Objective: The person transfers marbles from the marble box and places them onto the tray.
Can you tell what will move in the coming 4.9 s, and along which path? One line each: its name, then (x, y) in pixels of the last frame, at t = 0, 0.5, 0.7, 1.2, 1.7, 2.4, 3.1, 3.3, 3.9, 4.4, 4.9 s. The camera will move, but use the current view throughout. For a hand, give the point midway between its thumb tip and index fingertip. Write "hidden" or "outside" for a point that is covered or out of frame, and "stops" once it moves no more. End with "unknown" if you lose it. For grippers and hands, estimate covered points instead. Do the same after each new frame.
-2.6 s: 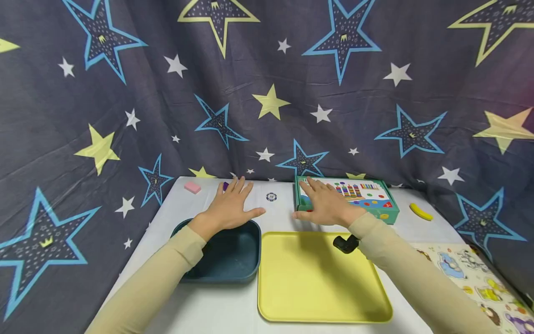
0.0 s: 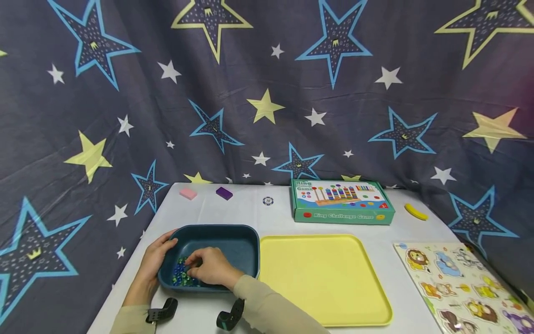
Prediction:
blue glass marble: hidden hidden hidden hidden hidden (197, 265) (250, 234) (266, 233) (265, 247) (268, 243) (292, 257)
right hand: (193, 272) (198, 280) (200, 282) (196, 287) (198, 286) (201, 271) (256, 239) (271, 237) (274, 248) (276, 244) (260, 232)

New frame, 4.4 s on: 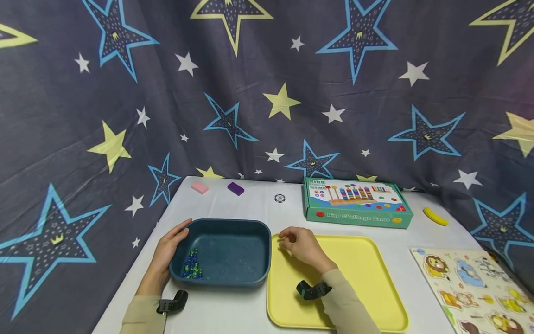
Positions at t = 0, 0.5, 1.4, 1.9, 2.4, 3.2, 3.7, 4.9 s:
blue glass marble: (282, 241) (301, 256) (354, 295) stops
blue glass marble: hidden hidden hidden hidden hidden hidden (203, 267) (284, 229)
right hand: (288, 242) (273, 230) (219, 251) (202, 263) (202, 276) (201, 282) (205, 269) (289, 229)

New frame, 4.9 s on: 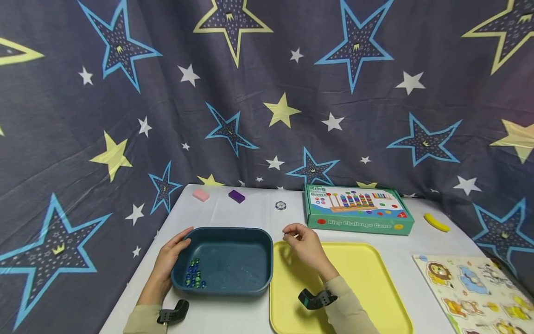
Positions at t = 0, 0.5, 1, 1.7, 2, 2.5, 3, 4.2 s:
blue glass marble: (286, 235) (285, 246) (282, 248) (389, 323) stops
right hand: (291, 235) (289, 248) (287, 251) (288, 238) (269, 242) (244, 255) (219, 270) (210, 290)

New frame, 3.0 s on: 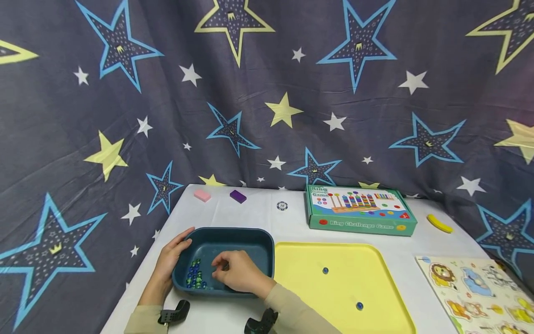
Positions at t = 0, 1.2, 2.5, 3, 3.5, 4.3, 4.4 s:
green glass marble: hidden hidden (264, 255) (291, 240) (286, 254) stops
right hand: (220, 272) (210, 292) (264, 254) (294, 240) (292, 253) stops

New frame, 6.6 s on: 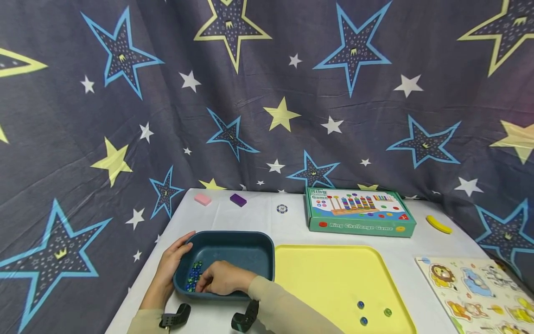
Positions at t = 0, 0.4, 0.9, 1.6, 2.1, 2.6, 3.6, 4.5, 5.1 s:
dark blue-green glass marble: hidden hidden hidden (250, 260) (280, 240) (298, 247) (288, 254) (333, 279) (381, 305)
right hand: (207, 295) (205, 295) (209, 288) (253, 263) (286, 242) (303, 248) (296, 257) (266, 246) (231, 259)

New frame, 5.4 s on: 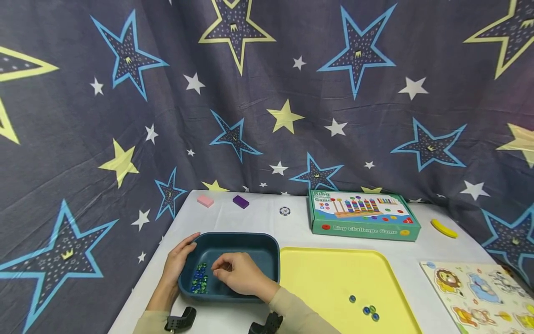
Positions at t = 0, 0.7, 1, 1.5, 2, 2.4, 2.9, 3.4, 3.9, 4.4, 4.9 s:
green glass marble: hidden hidden hidden hidden hidden (213, 278) (252, 255) (298, 240) (304, 245) (297, 255) (295, 258)
right hand: (219, 273) (213, 289) (213, 293) (210, 296) (211, 296) (220, 280) (258, 259) (304, 241) (312, 247) (305, 256) (303, 259)

